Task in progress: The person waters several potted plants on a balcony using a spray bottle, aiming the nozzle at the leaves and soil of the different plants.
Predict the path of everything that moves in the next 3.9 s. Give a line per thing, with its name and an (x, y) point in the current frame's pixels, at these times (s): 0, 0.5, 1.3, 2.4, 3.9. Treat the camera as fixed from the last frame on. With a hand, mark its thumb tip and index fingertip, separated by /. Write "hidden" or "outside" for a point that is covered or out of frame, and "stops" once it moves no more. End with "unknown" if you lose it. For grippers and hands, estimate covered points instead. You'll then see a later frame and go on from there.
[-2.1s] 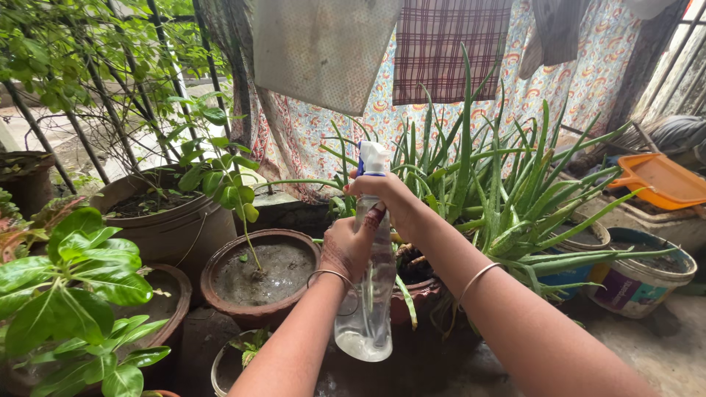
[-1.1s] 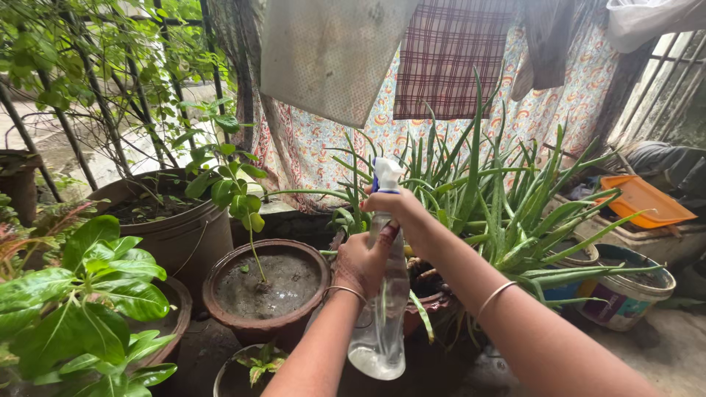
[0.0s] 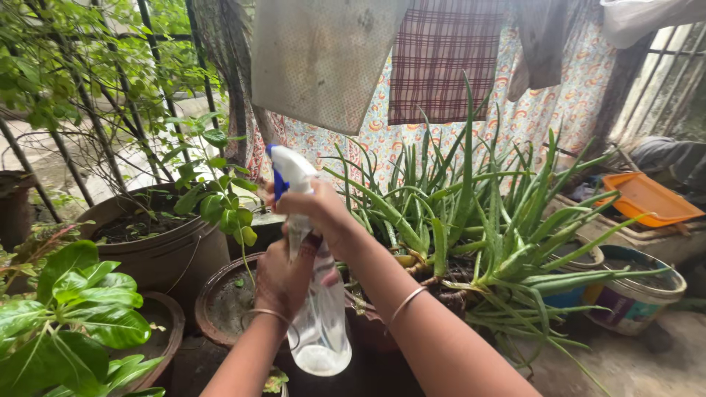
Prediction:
clear spray bottle with white and blue nozzle: (316, 270) (313, 273) (309, 283) (321, 303) (375, 304)
left hand: (317, 232)/(316, 254) (324, 236)/(307, 246) (319, 244)/(305, 255) (315, 257)/(311, 271) (370, 254)/(359, 279)
right hand: (279, 204)/(270, 189) (282, 207)/(268, 188) (273, 212)/(264, 198) (268, 239)/(258, 228) (335, 239)/(323, 231)

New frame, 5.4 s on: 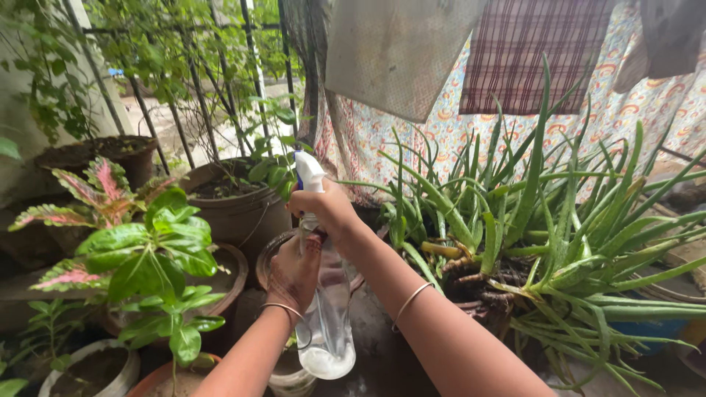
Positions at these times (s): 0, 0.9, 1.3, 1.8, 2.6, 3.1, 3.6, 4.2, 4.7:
clear spray bottle with white and blue nozzle: (325, 270) (300, 237) (296, 242) (279, 221) (200, 183) (249, 188) (246, 196) (188, 219) (209, 225)
left hand: (320, 232)/(318, 243) (286, 197)/(292, 207) (279, 198)/(289, 216) (265, 162)/(278, 181) (178, 107)/(195, 152) (235, 121)/(243, 157) (222, 133)/(235, 161) (154, 160)/(174, 183) (173, 168)/(195, 186)
right hand: (294, 204)/(293, 198) (256, 164)/(268, 149) (263, 170)/(270, 164) (257, 127)/(259, 125) (149, 81)/(154, 52) (216, 96)/(226, 72) (201, 105)/(207, 84) (115, 131)/(118, 95) (137, 141)/(140, 115)

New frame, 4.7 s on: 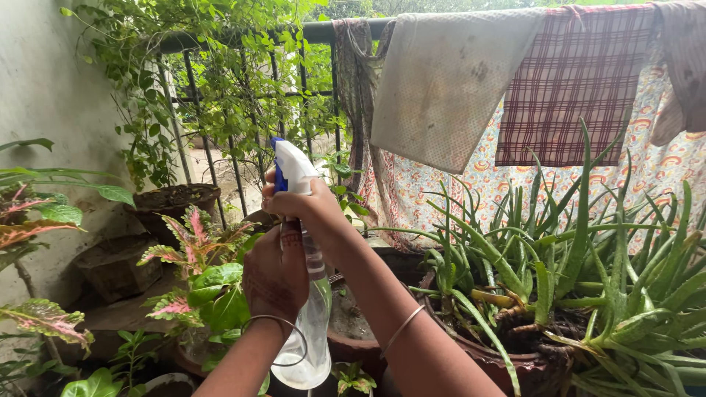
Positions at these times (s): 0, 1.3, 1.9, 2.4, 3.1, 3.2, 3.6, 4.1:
clear spray bottle with white and blue nozzle: (313, 270) (381, 263) (396, 258) (378, 248) (334, 248) (329, 248) (326, 254) (363, 267)
left hand: (292, 223)/(299, 237) (372, 215)/(372, 235) (390, 209)/(389, 231) (373, 203)/(371, 220) (324, 206)/(326, 220) (318, 209)/(319, 223) (316, 214)/(317, 226) (351, 218)/(351, 231)
right hand: (269, 203)/(268, 181) (361, 194)/(360, 181) (377, 190)/(374, 177) (358, 183)/(358, 163) (308, 185)/(307, 164) (298, 185)/(298, 164) (295, 192)/(293, 171) (330, 201)/(328, 183)

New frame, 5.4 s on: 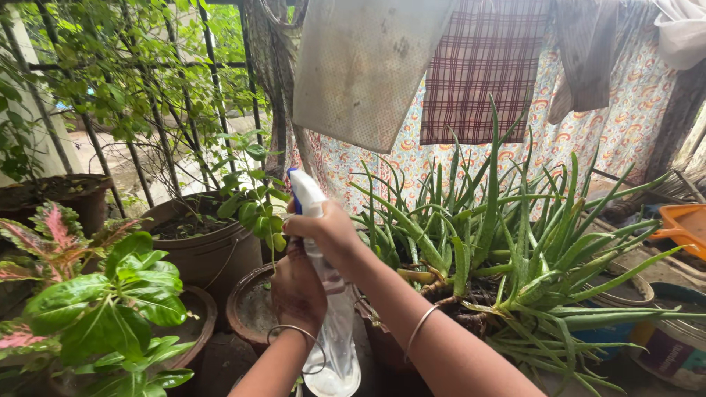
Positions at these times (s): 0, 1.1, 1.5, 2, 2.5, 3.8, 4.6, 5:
clear spray bottle with white and blue nozzle: (329, 282) (286, 288) (294, 296) (306, 294) (330, 298) (359, 321) (363, 322) (364, 326)
left hand: (291, 238)/(315, 258) (258, 244)/(269, 265) (261, 252)/(279, 276) (272, 248)/(290, 265) (299, 246)/(314, 271) (329, 275)/(336, 299) (332, 276)/(334, 295) (324, 278)/(332, 297)
right hand: (288, 226)/(289, 215) (256, 222)/(255, 217) (255, 224)/(258, 219) (266, 220)/(263, 208) (292, 223)/(290, 217) (328, 253)/(322, 255) (327, 256)/(319, 251) (324, 258)/(318, 262)

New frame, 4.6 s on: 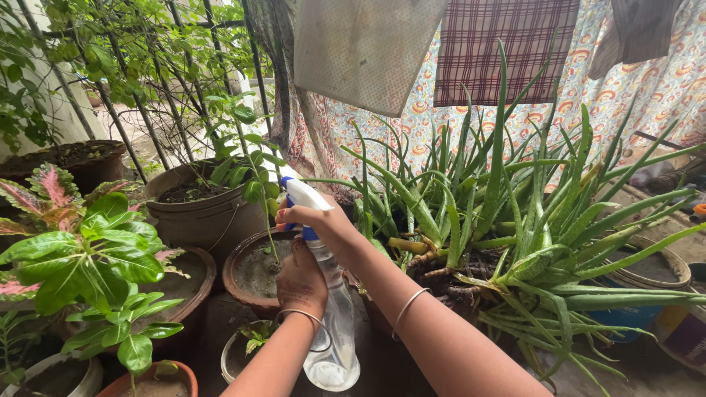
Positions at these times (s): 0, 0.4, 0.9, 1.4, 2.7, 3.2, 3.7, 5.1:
clear spray bottle with white and blue nozzle: (330, 283) (331, 287) (320, 292) (321, 291) (280, 292) (248, 289) (224, 281) (250, 288)
left hand: (302, 237)/(311, 256) (294, 238)/(309, 258) (278, 240)/(300, 261) (294, 240)/(293, 237) (264, 245)/(263, 238) (213, 220)/(238, 254) (184, 215)/(211, 238) (211, 213)/(237, 241)
right hand: (287, 215)/(283, 210) (284, 217)/(281, 221) (270, 223)/(273, 229) (274, 212)/(276, 215) (234, 215)/(239, 217) (206, 202)/(238, 199) (173, 205)/(208, 191) (213, 203)/(230, 202)

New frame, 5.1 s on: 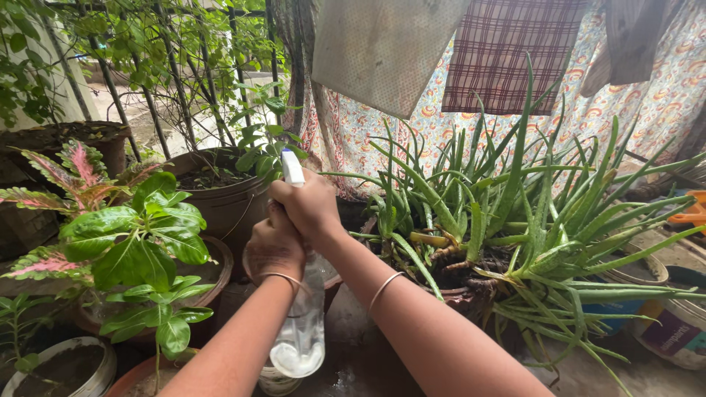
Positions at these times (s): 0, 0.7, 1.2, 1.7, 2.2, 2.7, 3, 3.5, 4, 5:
clear spray bottle with white and blue nozzle: (307, 270) (322, 267) (336, 274) (363, 273) (376, 280) (365, 284) (336, 286) (297, 277) (243, 272) (257, 281)
left hand: (275, 195)/(288, 225) (289, 198)/(308, 231) (304, 204)/(317, 237) (327, 206)/(346, 238) (342, 216)/(353, 244) (326, 218)/(344, 251) (310, 224)/(303, 238) (264, 213)/(281, 237) (199, 202)/(225, 236) (215, 213)/(251, 232)
right hand: (277, 186)/(287, 186) (292, 185)/(299, 181) (305, 193)/(312, 196) (328, 200)/(326, 199) (337, 209)/(333, 206) (322, 213)/(317, 209) (292, 217)/(296, 215) (268, 201)/(279, 202) (185, 198)/(234, 185) (219, 197)/(251, 198)

